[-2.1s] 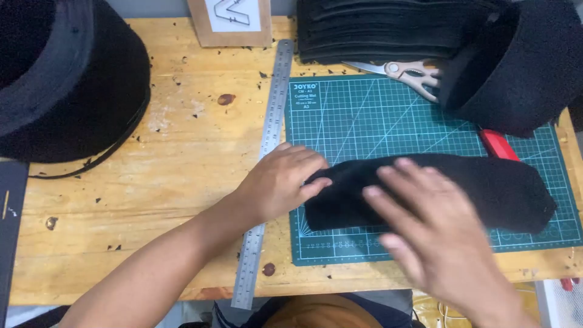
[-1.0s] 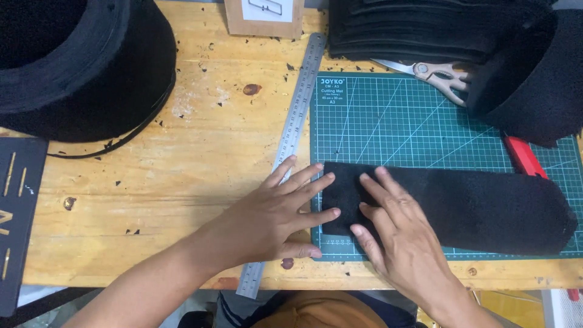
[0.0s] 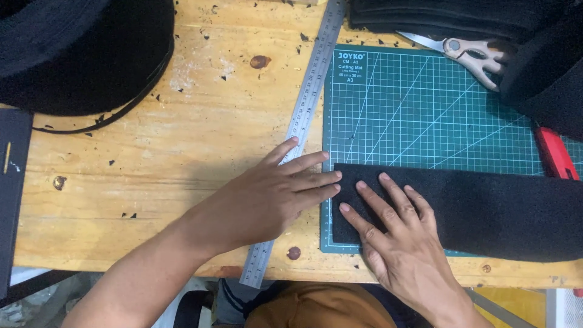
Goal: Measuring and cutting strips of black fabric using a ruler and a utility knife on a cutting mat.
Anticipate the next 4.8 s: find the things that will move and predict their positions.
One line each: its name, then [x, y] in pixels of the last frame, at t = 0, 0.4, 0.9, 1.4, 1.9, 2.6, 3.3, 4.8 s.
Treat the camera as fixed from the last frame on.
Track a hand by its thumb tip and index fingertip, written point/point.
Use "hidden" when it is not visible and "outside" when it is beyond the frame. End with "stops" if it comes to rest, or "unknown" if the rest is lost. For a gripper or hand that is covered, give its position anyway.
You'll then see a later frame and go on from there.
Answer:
left hand: [290, 197]/[339, 187] [278, 196]/[333, 190] [270, 187]/[323, 179] [284, 188]/[321, 177] [290, 194]/[339, 186] [293, 195]/[333, 189] [286, 188]/[334, 185] [282, 188]/[333, 186]
right hand: [363, 237]/[340, 208] [356, 240]/[339, 209] [356, 240]/[338, 209] [354, 239]/[338, 209] [355, 240]/[337, 209] [356, 241]/[338, 210] [355, 247]/[334, 218] [354, 244]/[333, 219]

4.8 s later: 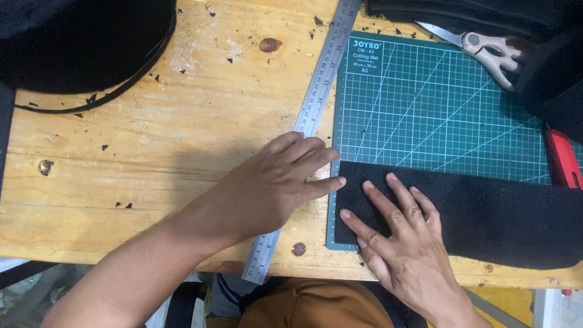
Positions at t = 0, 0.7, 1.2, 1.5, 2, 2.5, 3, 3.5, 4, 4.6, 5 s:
black fabric strip: [465, 215] [466, 215] [471, 216] [472, 216] [475, 216] [470, 211] [470, 212] [477, 210] stops
left hand: [288, 183]/[342, 182] [294, 194]/[344, 183] [349, 234]/[337, 203] [351, 237]/[332, 200] [352, 237]/[336, 199] [347, 239]/[335, 195] [348, 236]/[372, 194] [350, 236]/[370, 194] [306, 239]/[356, 231] [305, 244]/[348, 237] [303, 237]/[351, 237]
right hand: [360, 242]/[340, 216] [360, 242]/[341, 214] [359, 242]/[342, 214] [374, 239]/[361, 205] [474, 223]/[472, 193] [487, 218]/[494, 182] [492, 218]/[500, 182] [398, 256]/[380, 225] [394, 256]/[376, 224] stops

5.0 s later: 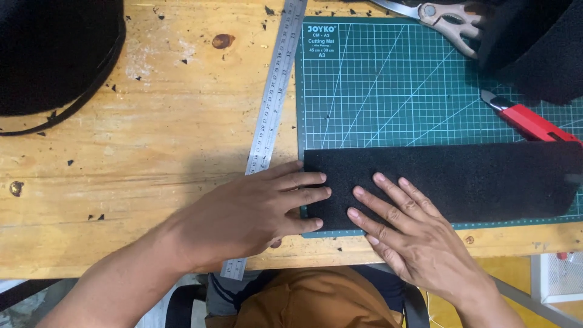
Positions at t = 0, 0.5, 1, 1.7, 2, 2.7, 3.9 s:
black fabric strip: [443, 185] [444, 185] [442, 185] [432, 185] [428, 186] [437, 186] [441, 186]
left hand: [276, 230]/[322, 225] [292, 245]/[322, 224] [297, 241]/[321, 222] [291, 244]/[316, 224] [292, 241]/[315, 226] [303, 235]/[323, 223] [274, 214]/[316, 217]
right hand: [369, 239]/[347, 212] [369, 239]/[347, 212] [435, 225]/[422, 191] [510, 215]/[501, 183] [511, 215]/[501, 184] [512, 214]/[501, 185] [510, 209]/[500, 181]

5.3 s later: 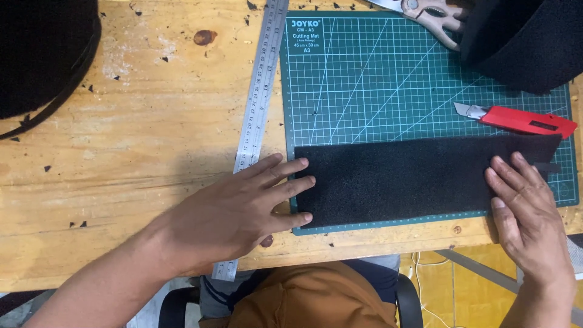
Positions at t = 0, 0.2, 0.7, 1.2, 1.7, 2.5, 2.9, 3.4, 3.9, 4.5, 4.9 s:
right hand: [498, 202]/[487, 175] [498, 202]/[487, 175] [498, 202]/[488, 173] [499, 202]/[489, 172] [505, 197]/[491, 168] [449, 186]/[497, 167] [448, 186]/[495, 172] [451, 206]/[419, 162] [446, 212]/[420, 163] [449, 211]/[419, 163] [449, 208]/[419, 162]

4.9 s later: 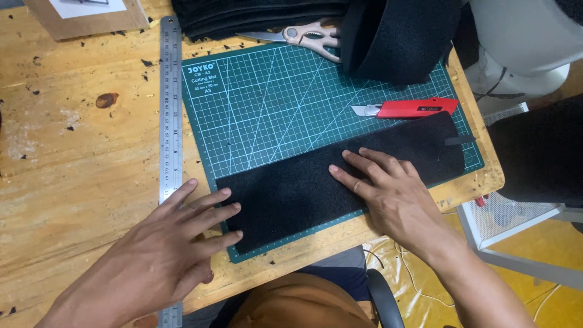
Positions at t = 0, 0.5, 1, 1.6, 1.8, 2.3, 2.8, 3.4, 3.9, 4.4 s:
left hand: [211, 267]/[240, 241] [279, 243]/[291, 209] [346, 185]/[361, 155] [344, 189]/[355, 149] [343, 189]/[354, 148] [350, 188]/[360, 151] [356, 194]/[366, 161] stops
right hand: [373, 201]/[332, 168] [372, 201]/[331, 167] [366, 196]/[349, 181] [370, 193]/[341, 169] [366, 191]/[344, 166] [378, 184]/[366, 153] [391, 177]/[382, 149] [468, 105]/[468, 98] [456, 107]/[459, 99] [455, 109]/[456, 97]

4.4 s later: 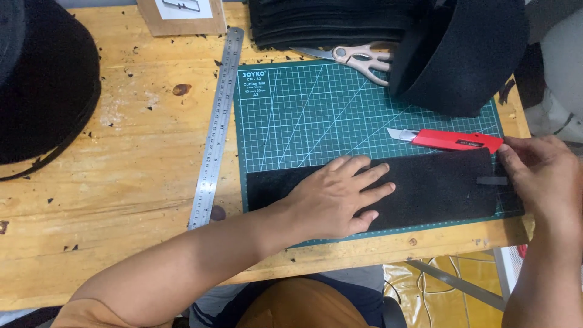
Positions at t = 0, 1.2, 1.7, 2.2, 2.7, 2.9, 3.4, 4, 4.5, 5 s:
long steel ruler: [211, 165] [211, 165] [211, 165] [211, 165] [211, 165] [203, 176] [197, 180] [193, 179] [165, 171] [370, 156]
left hand: [376, 216]/[394, 185] [375, 213]/[391, 184] [375, 213]/[391, 186] [375, 213]/[393, 185] [372, 214]/[384, 187] [370, 217]/[356, 210] [369, 212]/[348, 209] [356, 200]/[334, 203] [366, 202]/[337, 209] [371, 212]/[389, 183]
right hand: [504, 149]/[508, 137] [501, 149]/[503, 140] [501, 149]/[502, 141] [519, 136]/[520, 132] [237, 171]/[220, 143] [220, 175]/[202, 157] [216, 177]/[203, 166] [190, 184]/[190, 181] [170, 162]/[173, 168] unknown

